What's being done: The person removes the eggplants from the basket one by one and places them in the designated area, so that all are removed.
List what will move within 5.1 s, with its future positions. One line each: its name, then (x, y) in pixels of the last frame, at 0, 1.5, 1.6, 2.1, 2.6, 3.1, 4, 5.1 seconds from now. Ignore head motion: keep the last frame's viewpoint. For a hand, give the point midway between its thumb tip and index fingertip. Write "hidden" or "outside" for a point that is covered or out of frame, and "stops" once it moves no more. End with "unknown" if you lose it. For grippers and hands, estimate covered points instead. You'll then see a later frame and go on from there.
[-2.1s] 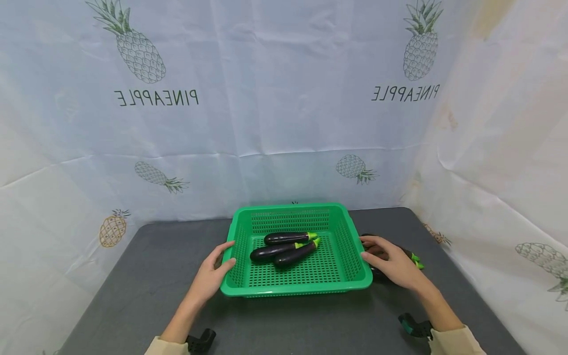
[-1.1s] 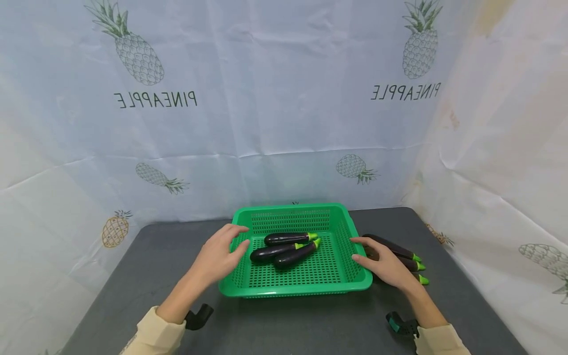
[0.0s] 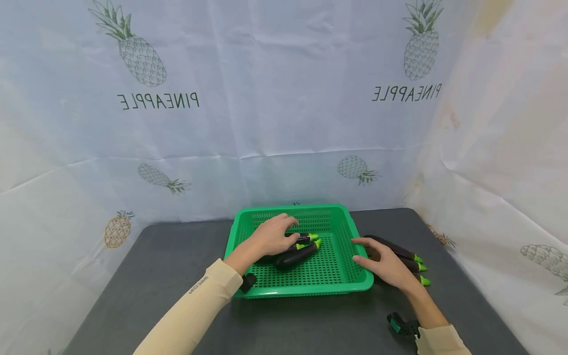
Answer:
dark purple eggplant: (297, 256) (304, 254) (303, 254) (304, 248) (297, 239) (285, 231) (250, 233) (205, 244)
left hand: (300, 234) (310, 260) (308, 260) (307, 255) (301, 243) (287, 235) (248, 237) (200, 246)

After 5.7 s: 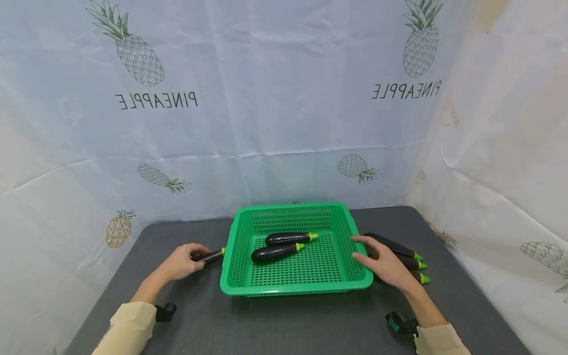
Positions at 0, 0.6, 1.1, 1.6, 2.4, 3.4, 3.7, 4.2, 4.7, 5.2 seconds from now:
left hand: (205, 261) (209, 265) (208, 256) (206, 245) (227, 230) (274, 228) (283, 227) (291, 228) (298, 235) (299, 240)

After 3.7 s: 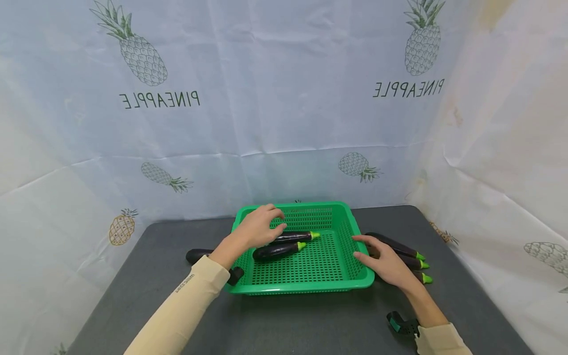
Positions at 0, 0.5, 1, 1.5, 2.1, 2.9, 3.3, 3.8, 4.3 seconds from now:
dark purple eggplant: (291, 237) (291, 237) (300, 237) (300, 237) (298, 234) (298, 231) (296, 231) (285, 232) (266, 228)
left hand: (285, 226) (293, 227) (300, 233) (300, 239) (297, 238) (299, 234) (296, 233) (284, 234) (264, 231)

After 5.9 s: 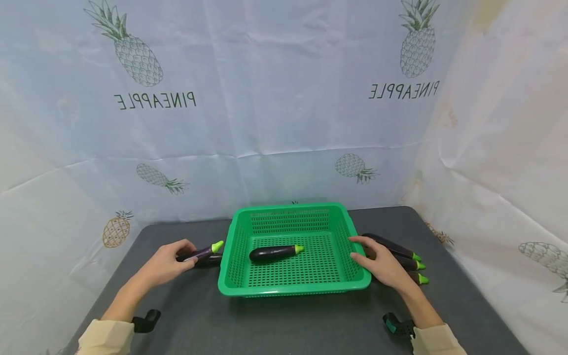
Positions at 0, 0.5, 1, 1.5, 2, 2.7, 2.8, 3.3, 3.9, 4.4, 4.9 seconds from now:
dark purple eggplant: (199, 254) (206, 269) (205, 272) (206, 272) (191, 272) stops
left hand: (194, 261) (204, 274) (208, 278) (207, 273) (202, 260) (211, 238) (216, 238) (240, 238) (266, 229) (282, 230) (284, 236)

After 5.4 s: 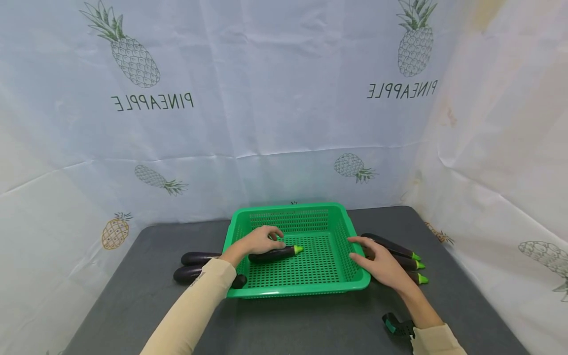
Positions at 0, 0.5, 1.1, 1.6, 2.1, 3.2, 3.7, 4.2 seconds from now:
dark purple eggplant: (273, 254) (274, 254) (279, 254) (278, 238) (267, 230) (215, 240) (197, 250) (193, 266)
left hand: (284, 245) (284, 253) (286, 255) (282, 237) (268, 228) (212, 240) (194, 251) (192, 266)

